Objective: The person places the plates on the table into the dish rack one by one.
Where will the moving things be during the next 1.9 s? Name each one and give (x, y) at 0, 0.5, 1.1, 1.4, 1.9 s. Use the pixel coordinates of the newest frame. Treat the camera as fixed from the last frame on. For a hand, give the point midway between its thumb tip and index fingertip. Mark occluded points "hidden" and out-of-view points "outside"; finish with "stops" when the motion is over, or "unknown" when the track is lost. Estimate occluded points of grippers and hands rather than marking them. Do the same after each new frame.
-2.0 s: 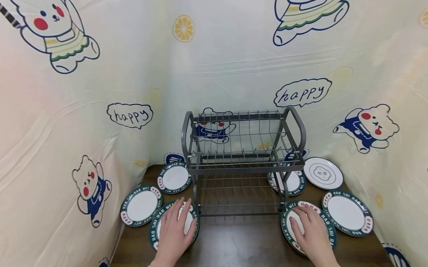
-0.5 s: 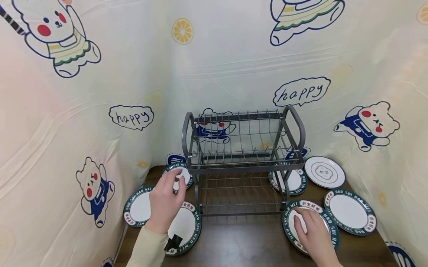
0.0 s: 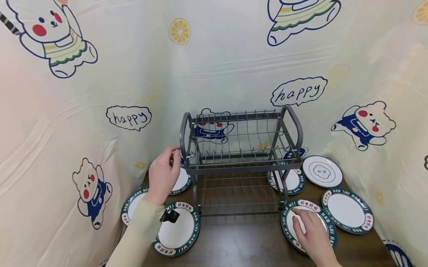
right hand: (288, 216) (287, 219) (289, 221) (296, 220) (312, 227)

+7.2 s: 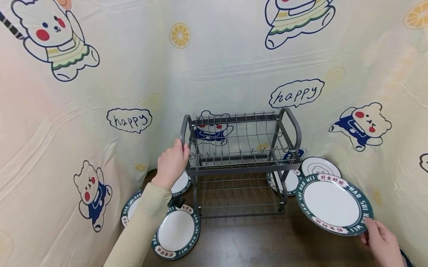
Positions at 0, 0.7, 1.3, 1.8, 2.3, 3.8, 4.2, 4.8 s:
white plate with green lettered rim: (334, 205) (343, 194) (349, 190) (356, 182) (363, 171) (358, 136) (351, 127) (337, 114)
right hand: (360, 225) (371, 213) (380, 207) (390, 195) (396, 181) (396, 138) (388, 126) (372, 111)

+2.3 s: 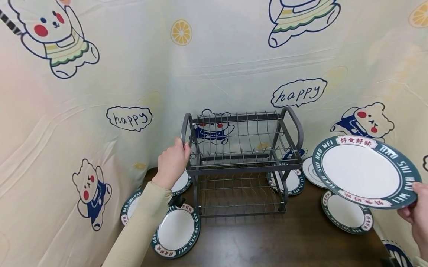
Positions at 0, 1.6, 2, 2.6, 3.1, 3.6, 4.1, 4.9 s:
white plate with green lettered rim: (366, 172) (362, 136) (355, 127) (341, 114) (333, 107) (326, 102) (319, 101) (308, 104)
right hand: (399, 183) (401, 139) (393, 127) (377, 111) (368, 102) (359, 93) (348, 88) (335, 88)

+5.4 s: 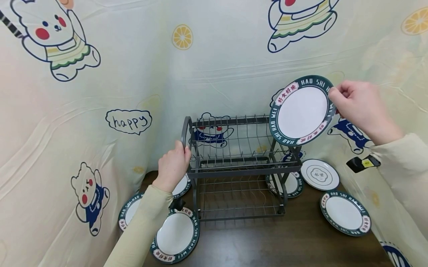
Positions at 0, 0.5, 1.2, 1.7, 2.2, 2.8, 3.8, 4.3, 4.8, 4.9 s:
white plate with green lettered rim: (303, 110) (301, 112) (298, 115) (295, 117) (292, 119) (289, 120) stops
right hand: (326, 94) (323, 96) (318, 99) (312, 101) (309, 104) (305, 106) (302, 108) stops

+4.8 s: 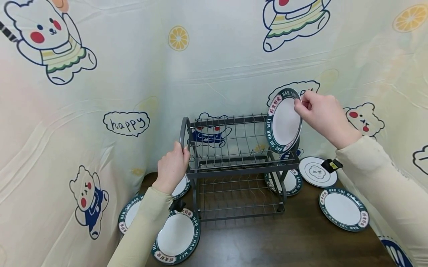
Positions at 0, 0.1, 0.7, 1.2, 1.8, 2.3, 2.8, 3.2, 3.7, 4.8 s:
right hand: (296, 106) (296, 106) (297, 105) (297, 104) (297, 107) (303, 112) (312, 127) (314, 138) (324, 146) (338, 172)

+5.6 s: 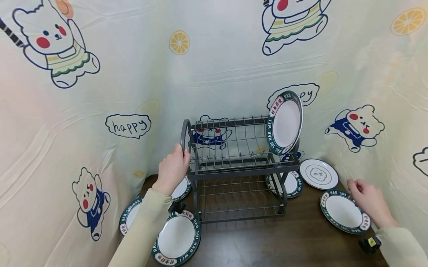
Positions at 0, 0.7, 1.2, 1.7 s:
right hand: (344, 189) (345, 202) (348, 214) (350, 220)

